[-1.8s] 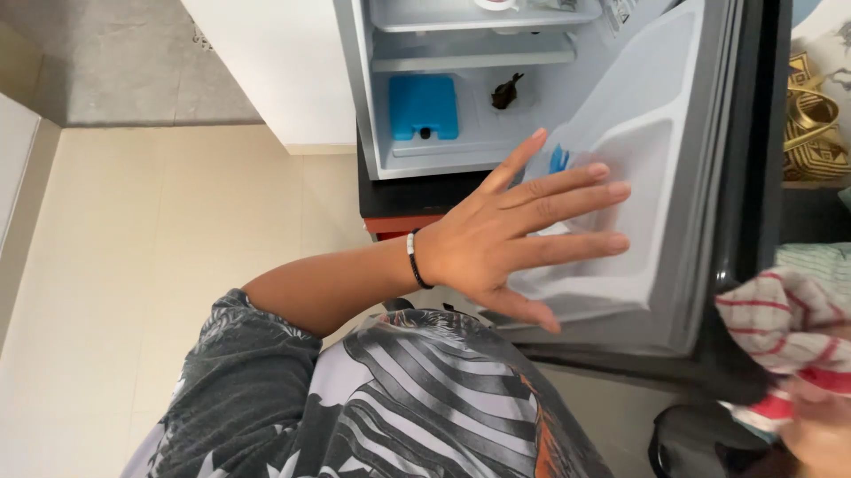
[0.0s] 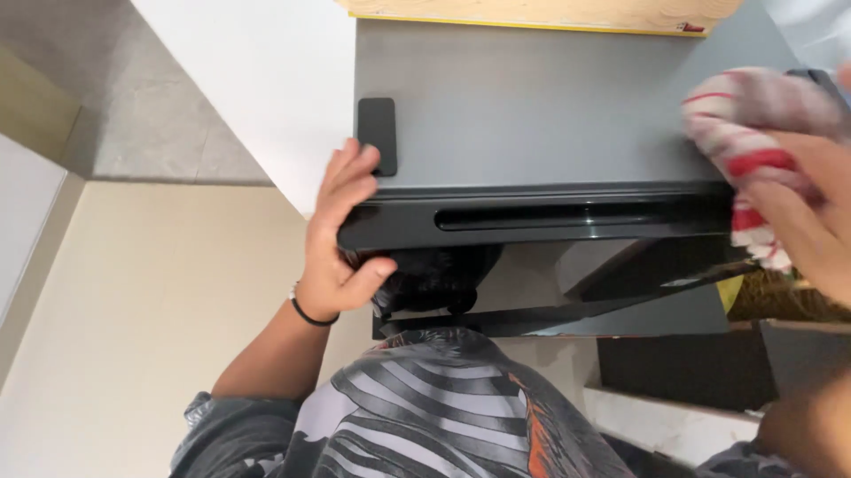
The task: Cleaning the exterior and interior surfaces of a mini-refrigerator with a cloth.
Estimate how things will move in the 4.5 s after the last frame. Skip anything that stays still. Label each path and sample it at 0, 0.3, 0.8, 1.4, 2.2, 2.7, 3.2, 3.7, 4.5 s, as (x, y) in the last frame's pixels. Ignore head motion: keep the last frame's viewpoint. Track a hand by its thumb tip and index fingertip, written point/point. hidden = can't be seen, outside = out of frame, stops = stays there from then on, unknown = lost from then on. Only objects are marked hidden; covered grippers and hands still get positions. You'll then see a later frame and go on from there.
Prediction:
red and white striped cloth: (755, 139) (487, 83) (633, 103) (773, 39) (724, 88) (397, 67) (533, 171) (702, 179) (729, 9)
left hand: (394, 262)/(361, 183) (388, 276)/(365, 206) (367, 278)/(349, 206) (352, 265)/(329, 198) (376, 273)/(353, 207) (383, 264)/(353, 205) (381, 259)/(353, 204) (372, 262)/(347, 200) (354, 265)/(314, 205)
right hand: (738, 177)/(738, 132) (485, 143)/(464, 73) (619, 150)/(602, 97) outside (722, 104)/(727, 72) (408, 116)/(384, 84) (516, 210)/(525, 193) (668, 225)/(706, 215) (725, 24)/outside

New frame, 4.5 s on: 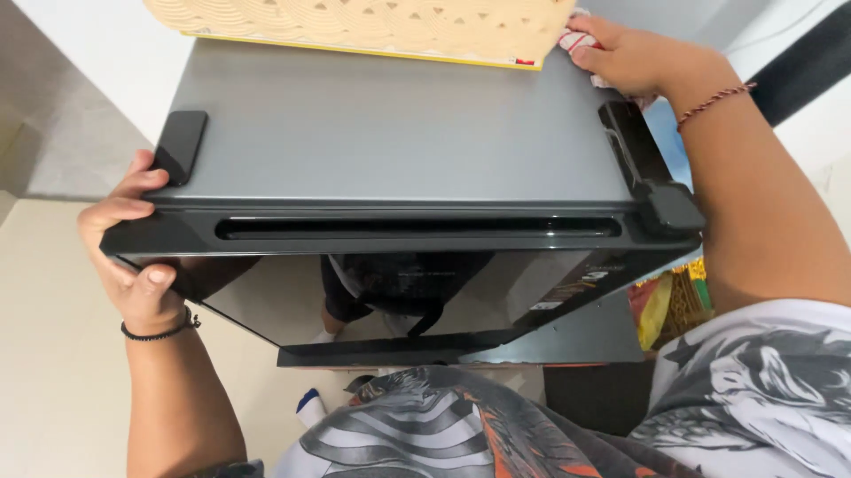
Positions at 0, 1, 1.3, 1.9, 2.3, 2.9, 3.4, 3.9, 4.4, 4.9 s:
red and white striped cloth: (585, 46) (313, 203) (427, 215) (167, 92) (230, 149) (292, 187) (372, 207) (401, 201) (436, 203) (226, 91)
left hand: (170, 264)/(141, 204) (7, 283)/(38, 144) (409, 255)/(451, 173) (197, 80)/(200, 104) (211, 174)/(213, 149) (265, 217)/(276, 201) (343, 212)/(344, 203) (379, 200)/(386, 196) (395, 182)/(406, 114) (181, 242)/(170, 243)
right hand: (580, 58)/(577, 19) (369, 267)/(347, 165) (519, 267)/(535, 177) (559, 221)/(557, 202) (561, 221)/(557, 190) (549, 223)/(547, 190) (538, 225)/(538, 196) (538, 221)/(536, 190) (481, 239)/(521, 176) (258, 136)/(253, 98)

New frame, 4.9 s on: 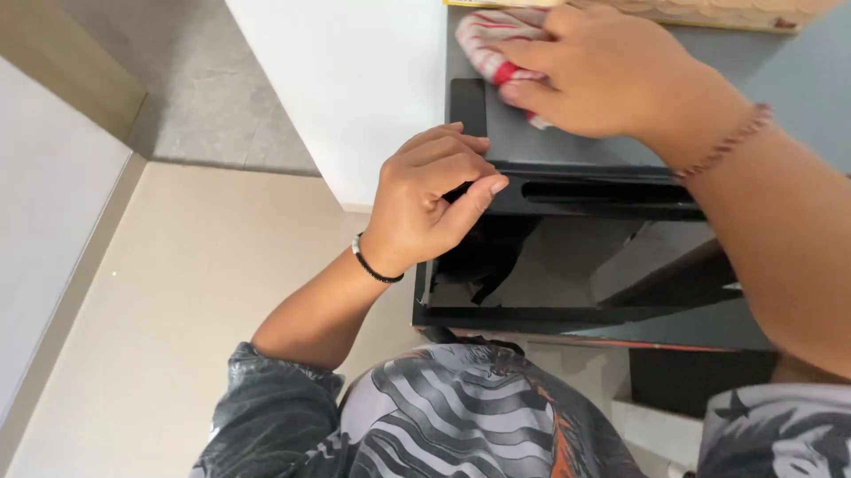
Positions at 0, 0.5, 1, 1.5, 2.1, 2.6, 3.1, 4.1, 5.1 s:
red and white striped cloth: (497, 50) (744, 99) (844, 7) outside (788, 87) (716, 134) (736, 147) outside (788, 133)
left hand: (501, 185)/(489, 185) (480, 187)/(470, 189) (486, 161)/(468, 172) (467, 145)/(446, 163) (482, 172)/(470, 181) (473, 186)/(466, 186) (475, 185)/(464, 186) (477, 171)/(467, 180) (457, 177)/(458, 175)
right hand: (523, 94)/(514, 58) (788, 133)/(777, 114) outside/(847, 2) outside (800, 93)/(796, 87) (705, 196)/(725, 195) (728, 202)/(748, 204) outside (820, 192)/(789, 149)

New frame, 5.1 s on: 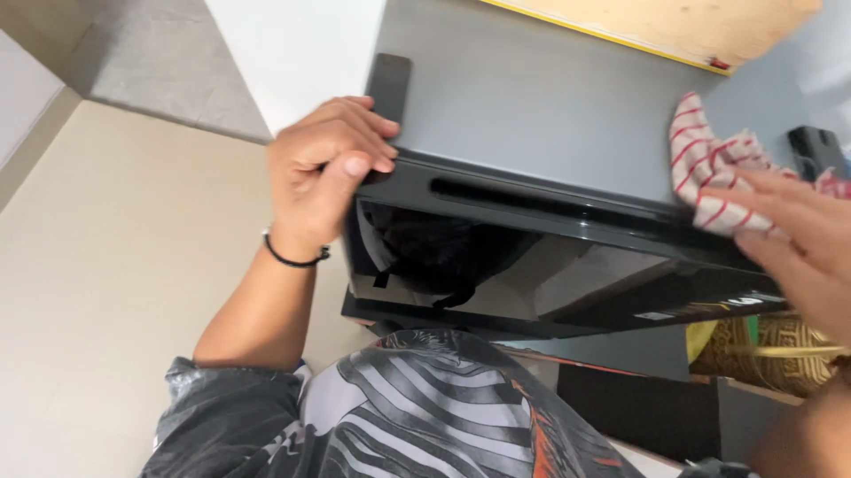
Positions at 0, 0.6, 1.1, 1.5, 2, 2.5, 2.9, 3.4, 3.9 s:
red and white striped cloth: (721, 173) (358, 58) (466, 158) (466, 230) (413, 317) (466, 266) (706, 313) (527, 307) (394, 303)
left hand: (373, 160)/(382, 161) (164, 232)/(156, 170) (223, 209)/(233, 170) (288, 146)/(298, 117) (239, 90)/(264, 74) (288, 135)/(346, 119) (304, 147)/(360, 133) (308, 152)/(367, 136) (302, 140)/(355, 119)
right hand: (741, 235)/(719, 188) (367, 153)/(363, 72) (406, 242)/(443, 207) (391, 282)/(416, 266) (331, 340)/(431, 319) (366, 254)/(448, 261) (661, 314)/(713, 319) (422, 305)/(435, 301) (375, 295)/(404, 304)

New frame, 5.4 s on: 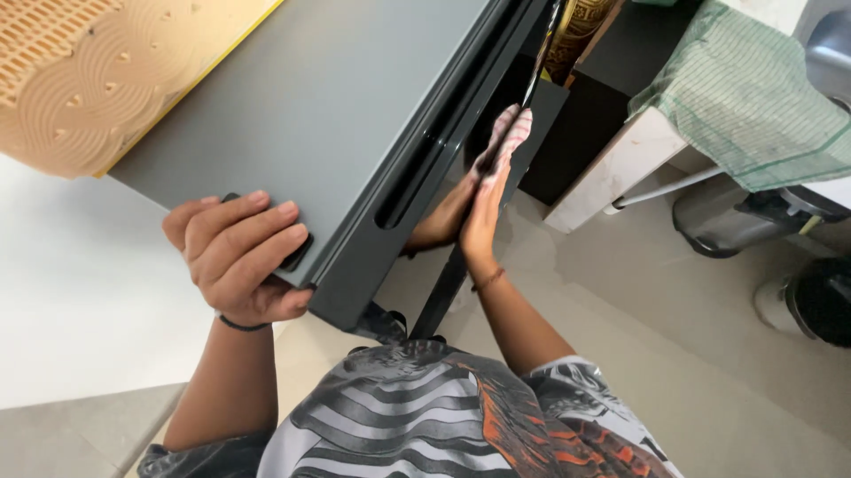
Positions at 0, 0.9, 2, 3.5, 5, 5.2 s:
red and white striped cloth: (509, 135) (459, 265) (278, 230) (138, 193) (358, 307) (300, 249)
left hand: (310, 295)/(301, 230) (310, 286)/(303, 224) (297, 300)/(296, 304) (131, 175)/(59, 139) (353, 318)/(366, 318) (318, 275)/(313, 265)
right hand: (489, 184)/(506, 151) (469, 249)/(445, 249) (310, 432)/(344, 368) (357, 302)/(380, 311) (343, 326)/(371, 311) (346, 318)/(374, 311)

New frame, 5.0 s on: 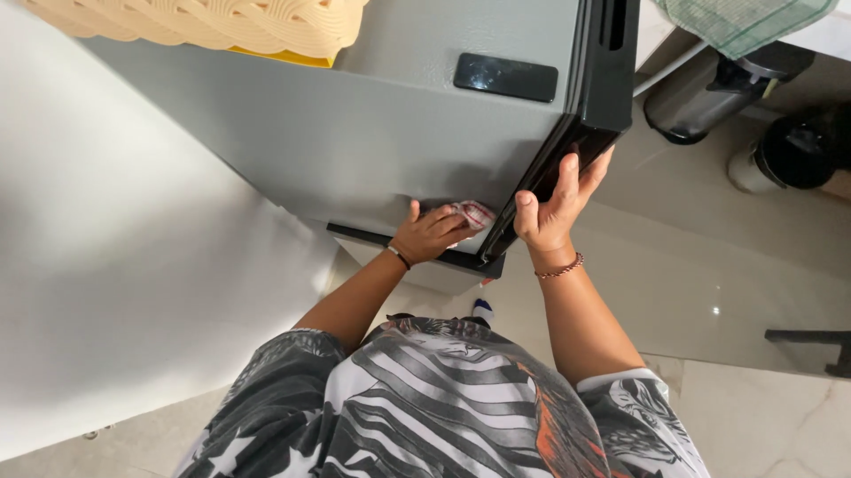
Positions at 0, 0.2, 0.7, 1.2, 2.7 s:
red and white striped cloth: (468, 216) (443, 150) (434, 211) (438, 100) (245, 132)
left hand: (463, 229)/(481, 222) (458, 175)/(466, 157) (448, 224)/(455, 209) (459, 143)/(458, 115) (241, 125)/(183, 105)
right hand: (523, 193)/(573, 156) (520, 189)/(572, 157) (519, 183)/(573, 158) (522, 177)/(574, 157) (520, 173)/(575, 152)

